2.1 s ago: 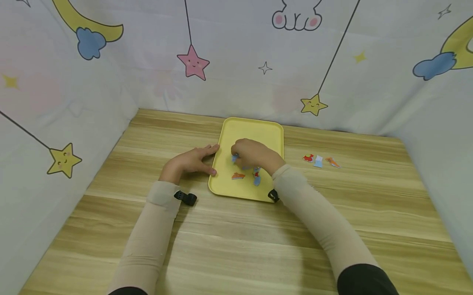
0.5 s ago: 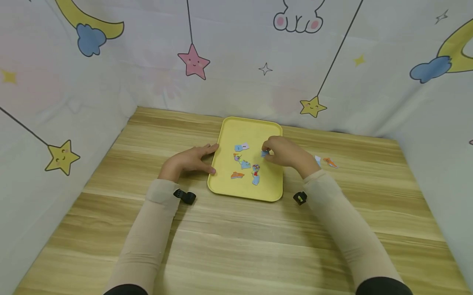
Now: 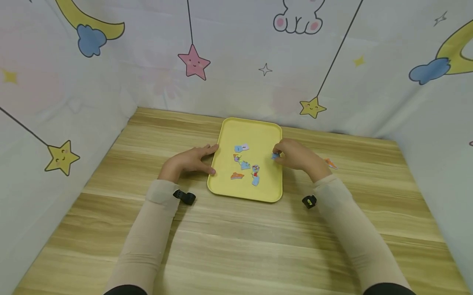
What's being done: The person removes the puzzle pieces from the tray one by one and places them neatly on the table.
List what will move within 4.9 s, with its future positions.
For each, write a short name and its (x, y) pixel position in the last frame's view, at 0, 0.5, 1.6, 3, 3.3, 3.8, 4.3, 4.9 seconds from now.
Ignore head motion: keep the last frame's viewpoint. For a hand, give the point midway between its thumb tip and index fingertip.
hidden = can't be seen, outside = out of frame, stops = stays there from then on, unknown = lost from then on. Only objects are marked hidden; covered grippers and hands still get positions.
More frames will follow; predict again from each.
small light blue puzzle piece: (276, 156) (285, 156) (297, 162) (298, 162) hidden hidden hidden (300, 165)
right hand: (270, 158) (278, 158) (292, 163) (286, 162) (281, 162) (273, 162) (262, 164) (252, 170)

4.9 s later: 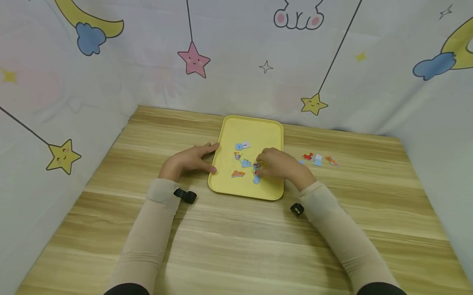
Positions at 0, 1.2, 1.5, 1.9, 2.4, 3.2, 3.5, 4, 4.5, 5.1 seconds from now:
red, grey and blue cartoon puzzle piece: (256, 173) (257, 173) (257, 173) (259, 171) (261, 170) (266, 169) (269, 168) (276, 167) (283, 165) (293, 165)
right hand: (253, 168) (248, 176) (249, 175) (251, 173) (252, 171) (259, 170) (261, 169) (267, 167) (275, 166) (283, 166)

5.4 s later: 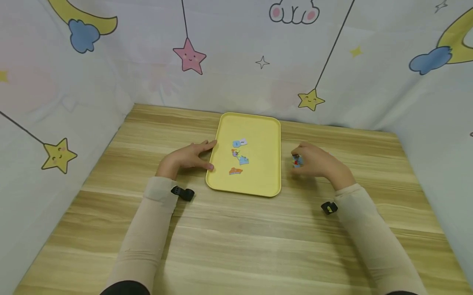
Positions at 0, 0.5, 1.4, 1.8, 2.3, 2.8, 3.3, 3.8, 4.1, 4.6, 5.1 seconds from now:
red, grey and blue cartoon puzzle piece: (297, 161) (303, 164) (308, 166) stops
right hand: (286, 162) (293, 164) (297, 167) (297, 167) (297, 168) (298, 167) (285, 158) (274, 155) (269, 155) (260, 156) (253, 155)

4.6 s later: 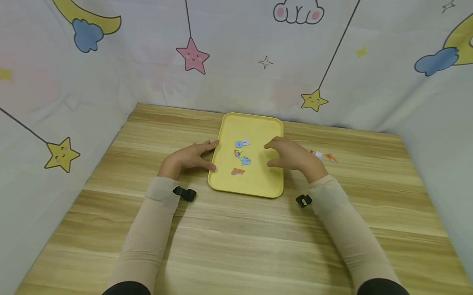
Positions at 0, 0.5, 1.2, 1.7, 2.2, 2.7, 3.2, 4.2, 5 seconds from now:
right hand: (262, 156) (256, 156) (249, 155) (244, 156) (240, 157) (239, 158) (240, 161) (240, 163) (237, 160)

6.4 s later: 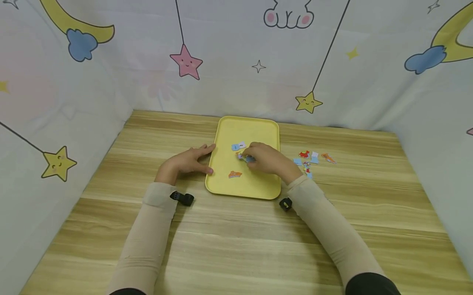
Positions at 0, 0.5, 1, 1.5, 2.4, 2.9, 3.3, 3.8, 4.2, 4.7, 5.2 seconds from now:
yellow and blue cartoon puzzle piece: (245, 158) (250, 157) (254, 156) (260, 156) (278, 154) (292, 153) (301, 155) (309, 159) (315, 163) (319, 167) (322, 171)
right hand: (241, 160) (247, 159) (251, 159) (256, 158) (272, 157) (286, 156) (294, 159) (302, 163) (308, 167) (313, 170) (315, 173)

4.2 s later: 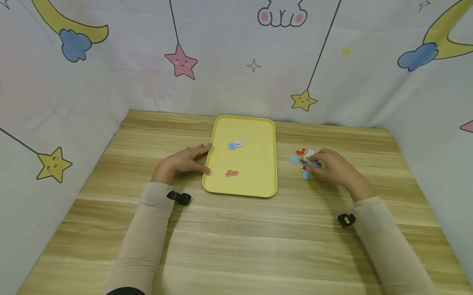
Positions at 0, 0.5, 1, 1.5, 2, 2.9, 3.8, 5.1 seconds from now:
yellow and blue cartoon puzzle piece: (311, 161) (315, 165) (318, 168) (318, 170) (317, 170) hidden (318, 172) (318, 172)
right hand: (304, 164) (309, 168) (312, 171) (312, 173) (310, 173) (278, 162) (250, 160) (228, 168)

